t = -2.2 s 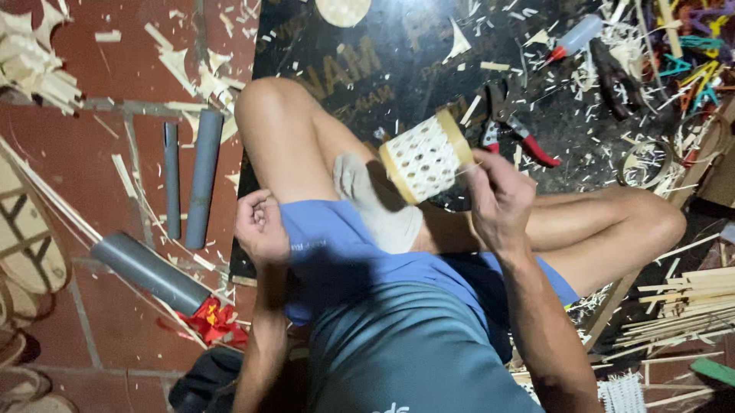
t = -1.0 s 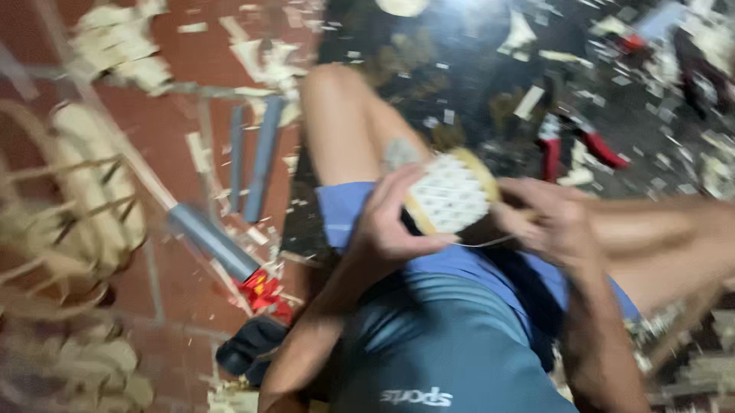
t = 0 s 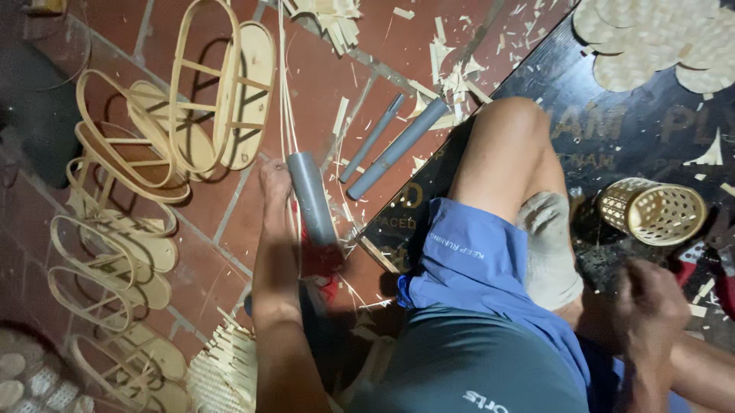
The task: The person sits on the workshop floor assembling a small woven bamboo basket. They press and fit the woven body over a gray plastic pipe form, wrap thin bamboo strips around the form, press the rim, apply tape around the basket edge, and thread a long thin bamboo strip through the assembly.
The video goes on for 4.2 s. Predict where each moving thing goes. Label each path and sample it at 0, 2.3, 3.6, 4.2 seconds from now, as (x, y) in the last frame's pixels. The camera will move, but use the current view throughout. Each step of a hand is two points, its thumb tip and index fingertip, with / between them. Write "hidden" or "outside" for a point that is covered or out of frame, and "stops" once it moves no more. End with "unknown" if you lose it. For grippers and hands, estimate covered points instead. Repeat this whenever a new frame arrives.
long thin bamboo strip: (284, 103) outside (643, 294) (614, 298)
left hand: (287, 154)/(289, 158) outside outside outside

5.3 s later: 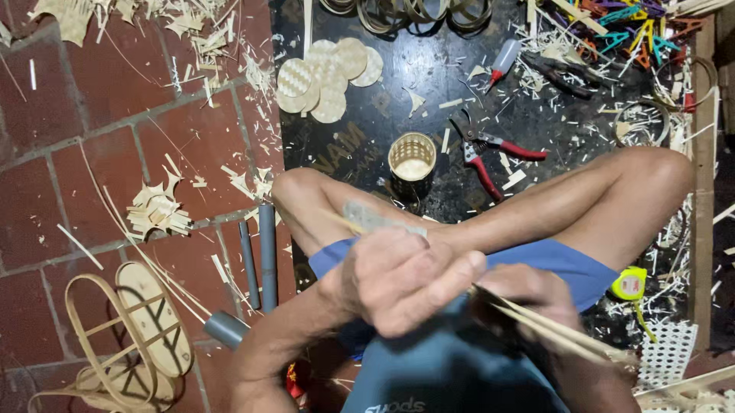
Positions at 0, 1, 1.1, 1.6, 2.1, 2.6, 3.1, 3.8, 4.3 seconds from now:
long thin bamboo strip: (488, 296) (501, 290) (505, 290) (544, 282) (545, 206) (180, 201) (121, 185) (520, 152) (536, 182)
split-off bamboo strip: hidden hidden hidden (569, 308) (527, 222) (168, 159) (176, 161) stops
knife with reddish handle: (494, 307) (514, 293) (534, 302) (496, 272) (510, 287) hidden hidden (638, 307) (638, 307)
left hand: (440, 263)/(461, 245) (428, 262)/(445, 234) (429, 256)/(440, 226) (429, 239)/(433, 212) (433, 212)/(432, 170) (220, 218)/(222, 229) (205, 223)/(209, 223) (446, 241)/(449, 228) (452, 245)/(451, 223)
right hand: (529, 318)/(503, 320) (516, 292)/(484, 282) (510, 286)/(482, 281) (509, 274)/(477, 278) (438, 217)/(425, 211) (556, 187)/(555, 143) (509, 198)/(505, 174) (462, 227)/(465, 209) (536, 193)/(550, 162)

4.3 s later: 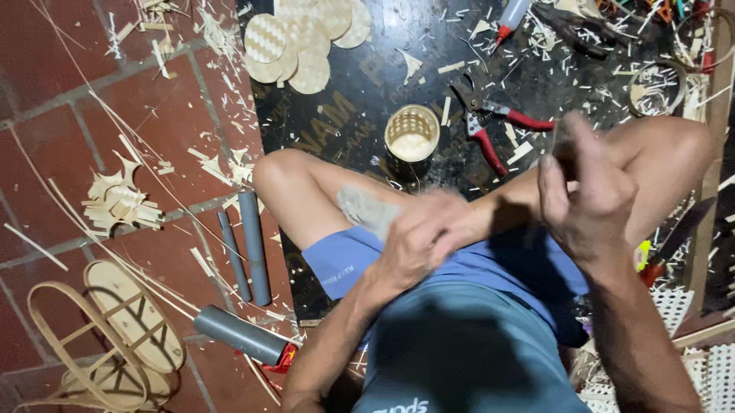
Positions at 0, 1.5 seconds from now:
long thin bamboo strip: (554, 155) (491, 177)
left hand: (460, 229)/(460, 205) (240, 211)/(220, 207)
right hand: (552, 167)/(572, 132) (452, 174)/(449, 172)

